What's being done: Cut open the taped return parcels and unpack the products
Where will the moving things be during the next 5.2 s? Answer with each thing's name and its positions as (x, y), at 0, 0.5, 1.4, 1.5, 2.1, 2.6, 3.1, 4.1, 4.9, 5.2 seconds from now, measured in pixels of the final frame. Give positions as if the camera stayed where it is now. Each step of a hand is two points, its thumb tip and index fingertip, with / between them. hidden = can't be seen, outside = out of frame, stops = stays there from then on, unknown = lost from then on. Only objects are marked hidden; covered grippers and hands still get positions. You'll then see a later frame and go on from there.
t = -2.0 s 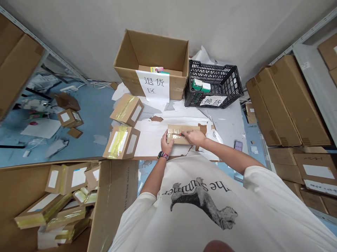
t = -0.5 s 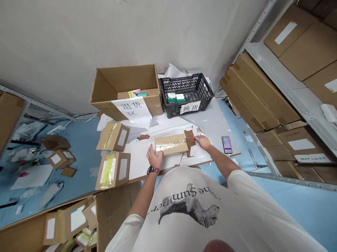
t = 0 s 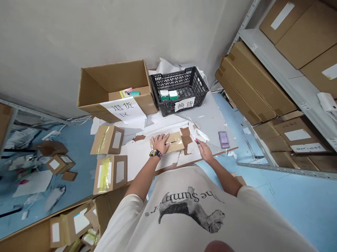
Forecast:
red and black utility knife: (197, 143) (186, 146) (185, 144) (184, 143) (185, 143) (185, 139) (186, 136) (194, 141) (188, 136) (191, 139)
left hand: (172, 143)/(170, 135) (170, 141)/(170, 135) (170, 141)/(169, 135) (170, 141)/(169, 135) (174, 140)/(172, 133) (173, 139)/(171, 132) (174, 140)/(172, 134) (179, 149)/(177, 139) stops
right hand: (200, 145)/(196, 139) (189, 149)/(185, 142) (187, 148)/(185, 140) (186, 147)/(184, 140) (187, 147)/(185, 140) (188, 141)/(184, 135) (189, 137)/(184, 133) (195, 140)/(192, 140) (187, 136)/(190, 138) (190, 139)/(194, 140)

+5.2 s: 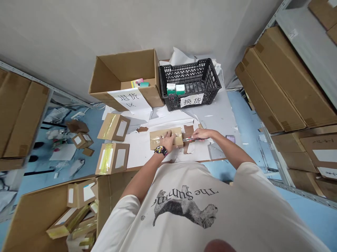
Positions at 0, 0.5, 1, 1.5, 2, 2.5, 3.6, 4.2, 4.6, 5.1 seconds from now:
long taped cardboard parcel: (166, 139) (166, 140) (168, 141) (171, 142) (169, 143) (168, 143) (170, 140) (168, 141) (169, 139) (170, 129)
red and black utility knife: (192, 139) (194, 135) (137, 151) (142, 148) (139, 153) (140, 160) (141, 152) (134, 143) (139, 141) (133, 142)
left hand: (176, 147)/(176, 137) (172, 145)/(171, 137) (139, 152)/(142, 150) (145, 149)/(150, 146) (145, 152)/(150, 153) (148, 159)/(153, 159) (146, 156)/(148, 148) (139, 147)/(140, 140) (144, 146)/(143, 140) (155, 143)/(154, 132)
right hand: (189, 139)/(194, 141) (194, 139)/(193, 131) (163, 151)/(159, 141) (167, 152)/(164, 145) (166, 151)/(165, 148) (167, 150)/(166, 147) (165, 140)/(162, 132) (166, 138)/(163, 133) (176, 136)/(177, 130) (182, 139)/(185, 132)

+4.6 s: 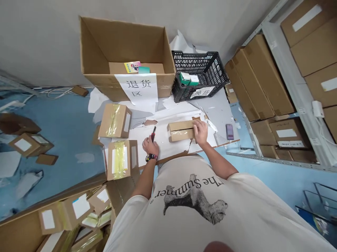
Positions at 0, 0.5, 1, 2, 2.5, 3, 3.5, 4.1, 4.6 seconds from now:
long taped cardboard parcel: (184, 130) (184, 120) (185, 123) (186, 129) (187, 130) (186, 131) (186, 131) stops
red and black utility knife: (153, 135) (147, 137) (149, 136) (196, 140) (196, 134) (187, 131) (187, 132) (193, 129) (209, 126)
left hand: (156, 140)/(151, 134) (172, 135)/(169, 124) (158, 141)/(156, 133) (171, 136)/(170, 132) (177, 137)/(175, 126) (178, 138)/(176, 125) (178, 138)/(176, 125) (177, 138)/(173, 125) (175, 138)/(170, 126)

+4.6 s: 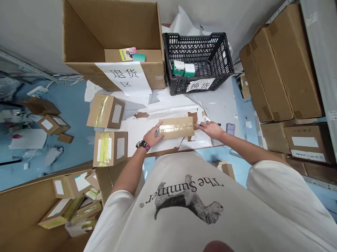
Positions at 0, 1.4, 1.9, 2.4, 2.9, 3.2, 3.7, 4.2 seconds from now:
red and black utility knife: (199, 126) (206, 127) (196, 129) stops
left hand: (163, 134)/(160, 121) (179, 126)/(177, 114) (179, 124)/(178, 115) (180, 123)/(178, 114) stops
right hand: (206, 129)/(196, 125) (208, 130)/(205, 123) (198, 135)/(192, 127) (199, 132)/(194, 124) (199, 131)/(195, 123) (198, 130)/(194, 121) (199, 128)/(196, 119) (197, 130)/(195, 122)

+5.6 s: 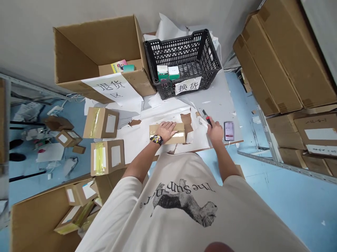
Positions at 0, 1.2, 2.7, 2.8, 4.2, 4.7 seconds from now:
red and black utility knife: (208, 120) (193, 125) (208, 133) (204, 130) (144, 138) (145, 139)
left hand: (176, 130)/(177, 122) (177, 144)/(178, 134) (179, 141)/(178, 129) (179, 140)/(178, 129) (146, 139)/(149, 139) (147, 141)/(149, 140)
right hand: (205, 125)/(207, 116) (192, 127)/(189, 123) (204, 132)/(203, 129) (202, 133)/(203, 126) (168, 143)/(168, 138) (168, 141)/(169, 136)

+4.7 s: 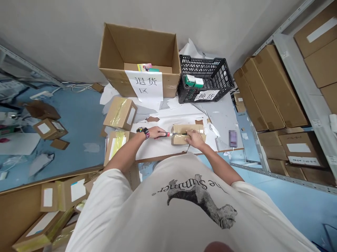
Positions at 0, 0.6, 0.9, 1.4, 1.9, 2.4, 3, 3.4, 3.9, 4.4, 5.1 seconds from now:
red and black utility knife: (166, 134) (151, 140) (163, 141) (166, 139) (162, 131) (150, 135) stops
left hand: (167, 135)/(166, 136) (151, 139)/(153, 137) (164, 143)/(165, 137) (167, 141)/(168, 135) (160, 135)/(160, 129) (165, 132)/(169, 129) (185, 140)/(183, 138) (177, 143)/(177, 127) (177, 147)/(179, 123) (176, 144)/(180, 124) (176, 140)/(178, 127)
right hand: (186, 138)/(185, 135) (186, 132)/(185, 124) (184, 132)/(182, 124) (183, 131)/(181, 125) (184, 127)/(182, 126) (189, 136)/(190, 130) (185, 147)/(184, 138) (192, 141)/(188, 141) (200, 135)/(201, 122) (188, 133)/(185, 128) (188, 132)/(187, 123)

